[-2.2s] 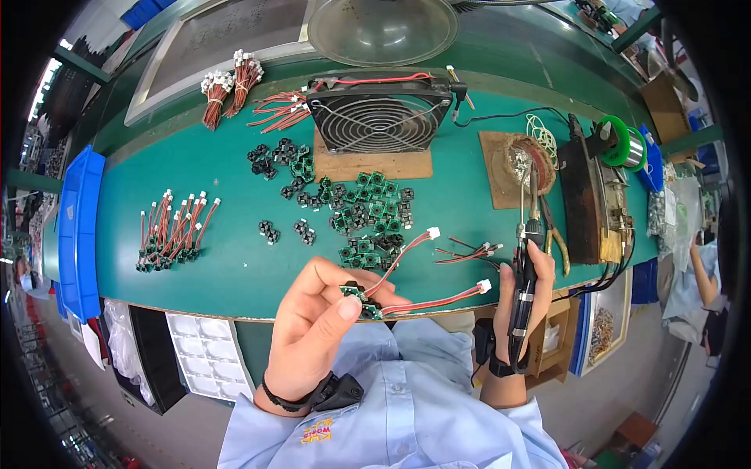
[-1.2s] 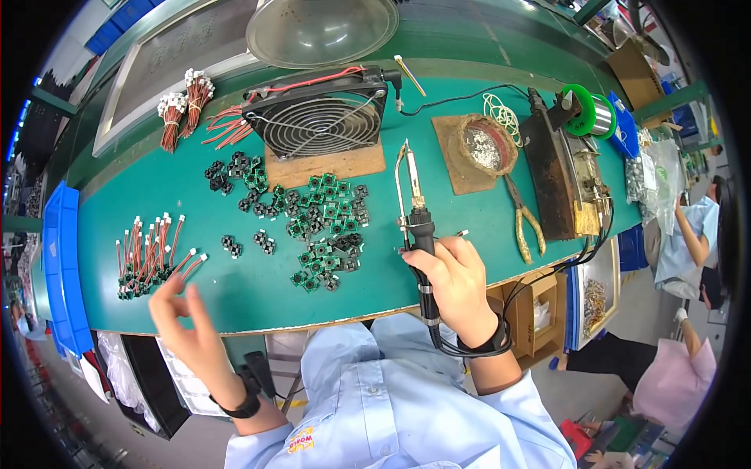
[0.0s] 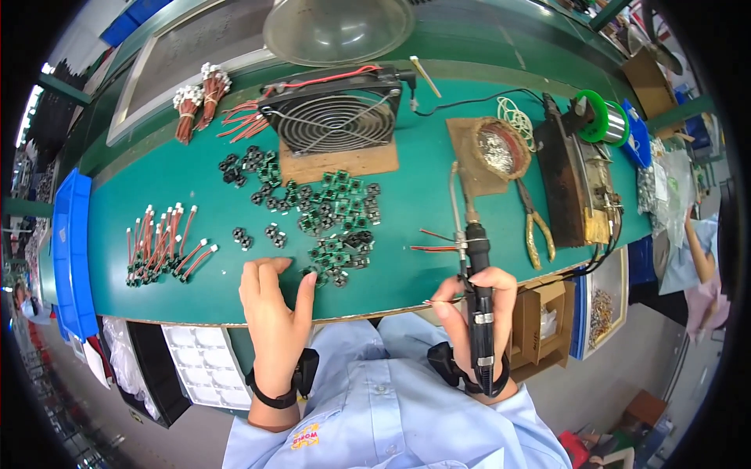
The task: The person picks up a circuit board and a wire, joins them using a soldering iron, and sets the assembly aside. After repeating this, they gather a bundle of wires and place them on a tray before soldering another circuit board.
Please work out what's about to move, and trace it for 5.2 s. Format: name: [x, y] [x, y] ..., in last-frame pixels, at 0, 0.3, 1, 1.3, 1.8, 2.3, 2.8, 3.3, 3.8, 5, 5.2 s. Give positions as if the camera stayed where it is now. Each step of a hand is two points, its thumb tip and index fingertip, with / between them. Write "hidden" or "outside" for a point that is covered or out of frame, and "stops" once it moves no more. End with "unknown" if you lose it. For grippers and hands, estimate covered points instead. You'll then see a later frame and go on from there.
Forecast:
black soldering iron with solder feed tube: [476, 252] [466, 253] [431, 272] [443, 274] [444, 265] [406, 283] [417, 281] [442, 268] [433, 276] stops
small green circuit board: [315, 276] [314, 280] [385, 344] [381, 346] [391, 347] [387, 343] [383, 338] stops
red and black wire with white connector: [441, 301] [431, 306] [405, 323] [404, 320] [408, 319] [408, 322] [408, 326] [409, 330] [399, 337] stops
left hand: [306, 279]/[291, 272] [312, 287]/[298, 281] [382, 350]/[387, 332] [381, 350]/[383, 330] [385, 355]/[393, 339] [374, 345]/[385, 332] [372, 340]/[380, 327] [370, 327]/[374, 304] [358, 325]/[377, 310] stops
right hand: [431, 309]/[473, 277] [423, 310]/[462, 273] [403, 324]/[422, 305] [410, 329]/[422, 312] [407, 323]/[434, 288] [409, 324]/[403, 301] [392, 320]/[410, 297] [400, 337]/[440, 300] [390, 340]/[431, 311] stops

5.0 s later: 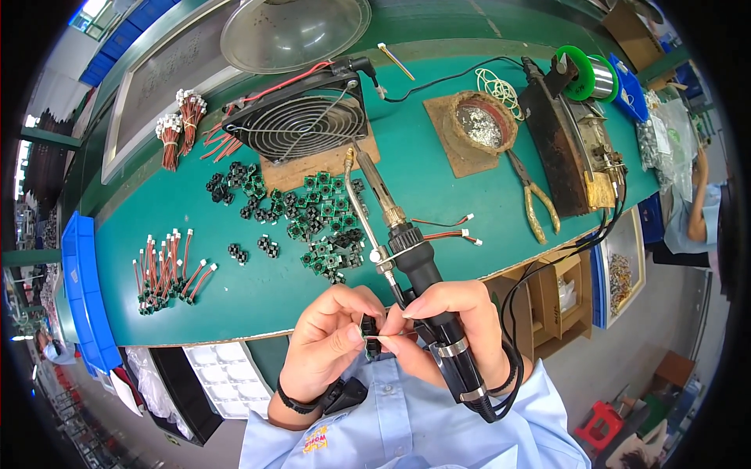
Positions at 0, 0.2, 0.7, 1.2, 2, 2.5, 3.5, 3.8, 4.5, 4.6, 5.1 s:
black soldering iron with solder feed tube: [418, 265] [416, 265] [416, 263] [416, 262] [427, 246] [466, 326] [437, 342] [437, 340] [437, 346] [438, 346] [482, 321]
small green circuit board: [370, 335] [370, 336] [373, 336] [372, 338] [362, 326] [341, 290] [339, 286] [338, 285] [335, 286] [336, 286] [322, 286]
red and black wire with white connector: [395, 335] [396, 336] [398, 335] [401, 333] [402, 308] [379, 257] [374, 250] [373, 247] [372, 247] [373, 247] [350, 242]
left hand: [354, 330]/[370, 310] [353, 330]/[370, 310] [357, 331]/[370, 312] [359, 338]/[370, 316] [357, 328]/[353, 311] [334, 294]/[333, 289] unknown

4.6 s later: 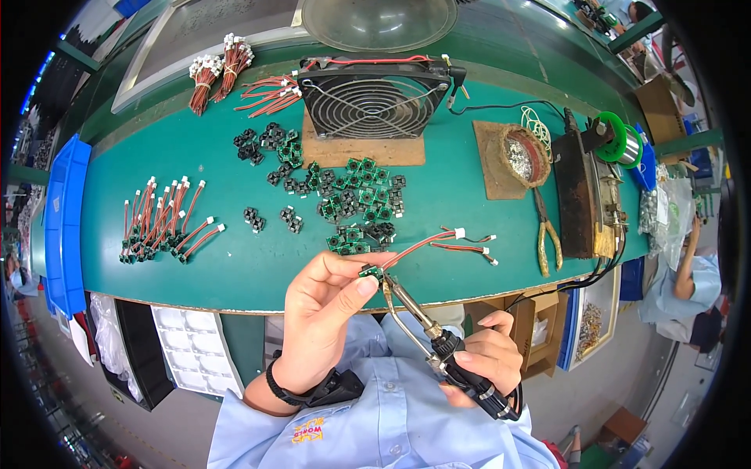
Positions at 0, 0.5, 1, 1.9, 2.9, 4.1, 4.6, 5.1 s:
black soldering iron with solder feed tube: [448, 351] [494, 332] [529, 243] [457, 232] [462, 263] [476, 268] [471, 279] [471, 280]
small green circuit board: [373, 274] [358, 272] [346, 296] [306, 279] [403, 320] [397, 310] stops
red and black wire with white connector: [420, 244] [397, 233] [403, 264] [334, 232] [414, 332] [438, 294] [429, 307] [428, 308]
red and black wire with white connector: [460, 247] [460, 247] [460, 247] [435, 240] [414, 297] [407, 323] [402, 338] [396, 339]
left hand: [370, 282]/[364, 279] [350, 278]/[342, 270] [323, 290]/[328, 281] [301, 287]/[287, 279] [403, 308]/[402, 298] [380, 301]/[399, 290] [392, 306]/[406, 293] [378, 308]/[406, 296]
right hand: [436, 380]/[451, 356] [476, 371]/[506, 333] [511, 234]/[534, 207] [445, 259]/[444, 241] [427, 311]/[439, 300] [430, 329]/[469, 295] [416, 341]/[467, 312] [416, 340]/[470, 313]

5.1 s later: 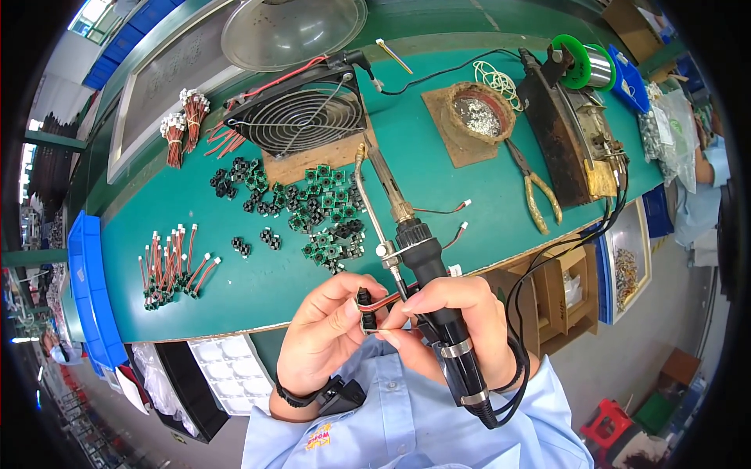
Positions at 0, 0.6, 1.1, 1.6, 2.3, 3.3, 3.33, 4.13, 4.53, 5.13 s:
black soldering iron with solder feed tube: [425, 260] [423, 259] hidden hidden [417, 257] [406, 261] [406, 261] [409, 257] [408, 259] [449, 229]
red and black wire with white connector: [397, 297] [392, 297] [386, 299] [384, 296] [383, 297] [378, 300] [378, 300] [378, 301] [379, 305] [389, 267]
red and black wire with white connector: [385, 332] [380, 332] hidden hidden [376, 329] [374, 330] [374, 330] [376, 329] [379, 332] [397, 301]

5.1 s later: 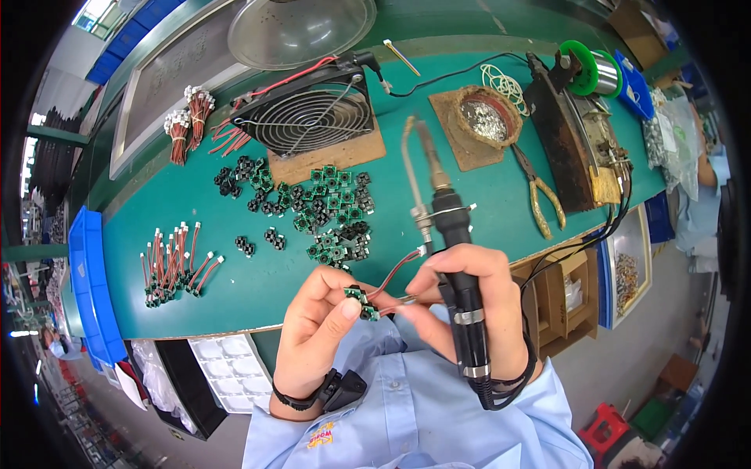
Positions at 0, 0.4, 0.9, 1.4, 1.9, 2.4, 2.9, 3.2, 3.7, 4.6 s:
black soldering iron with solder feed tube: [454, 234] [504, 278] [435, 332] [436, 333] [439, 330] [439, 332] [440, 334] [442, 335] [511, 219] [433, 314]
small green circuit board: [361, 303] [317, 269] [326, 263] [330, 263] [333, 265] [335, 265] [333, 265] [334, 265] [329, 269] [324, 250]
red and black wire with white connector: [393, 271] [330, 233] [328, 231] [331, 230] [333, 230] [335, 230] [332, 230] [334, 230] [344, 237] [318, 219]
red and black wire with white connector: [401, 305] [376, 245] [375, 233] [376, 231] [376, 232] [378, 232] [378, 232] [379, 232] [390, 242] [362, 210]
left hand: [355, 301]/[362, 293] [313, 266]/[320, 266] [327, 267]/[317, 262] [328, 268]/[323, 262] [335, 270]/[325, 265] [338, 271]/[329, 266] [334, 270]/[326, 265] [334, 271]/[326, 266] [320, 266]/[326, 273] [321, 255]/[316, 254]
right hand: [406, 312]/[427, 263] [483, 351]/[531, 272] [432, 363]/[432, 338] [434, 361]/[433, 337] [436, 361]/[437, 335] unknown

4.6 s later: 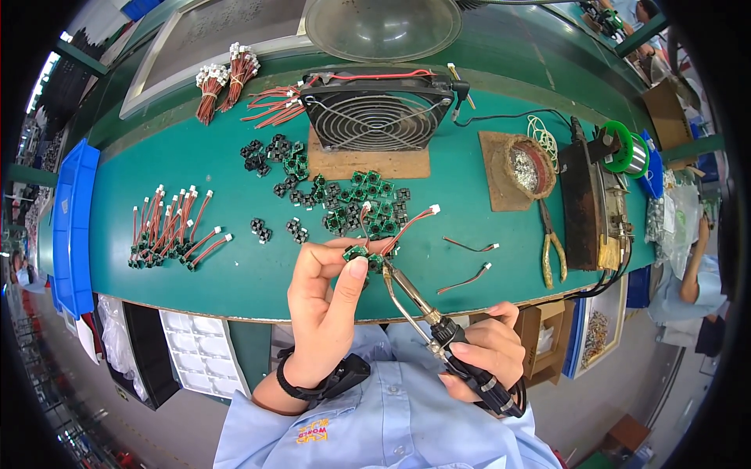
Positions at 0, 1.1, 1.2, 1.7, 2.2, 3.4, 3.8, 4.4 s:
black soldering iron with solder feed tube: [449, 338] [526, 263] [514, 259] [500, 258] [458, 266] [530, 263] [485, 282] [488, 285]
small green circuit board: [365, 258] [315, 266] [262, 266] hidden hidden [204, 274] stops
red and black wire with white connector: [364, 225] [346, 229] [288, 230] hidden hidden hidden hidden hidden
red and black wire with white connector: [407, 226] [381, 250] [318, 247] hidden hidden [227, 270] stops
red and black wire with white connector: [467, 281] [467, 281] [467, 281] [467, 281] hidden [475, 282] [465, 297] [448, 315]
black fan with wire grille: [377, 115] [377, 115] [377, 115] [377, 115] [374, 116] [415, 121] stops
brown rectangular board: [370, 164] [370, 164] [370, 164] [370, 164] [372, 163] [401, 169] stops
left hand: [360, 263]/[353, 259] [300, 268]/[310, 258] [245, 267]/[257, 258] [244, 208]/[239, 172] [309, 133]/[303, 127] [418, 277]/[428, 258] [413, 308]/[423, 294] [373, 336]/[394, 266]
right hand: [437, 372]/[448, 348] [500, 268]/[522, 241] [490, 273]/[512, 246] [472, 276]/[486, 258] [443, 290]/[450, 273] [495, 285]/[512, 272] [461, 299]/[471, 299] [439, 321]/[468, 320]

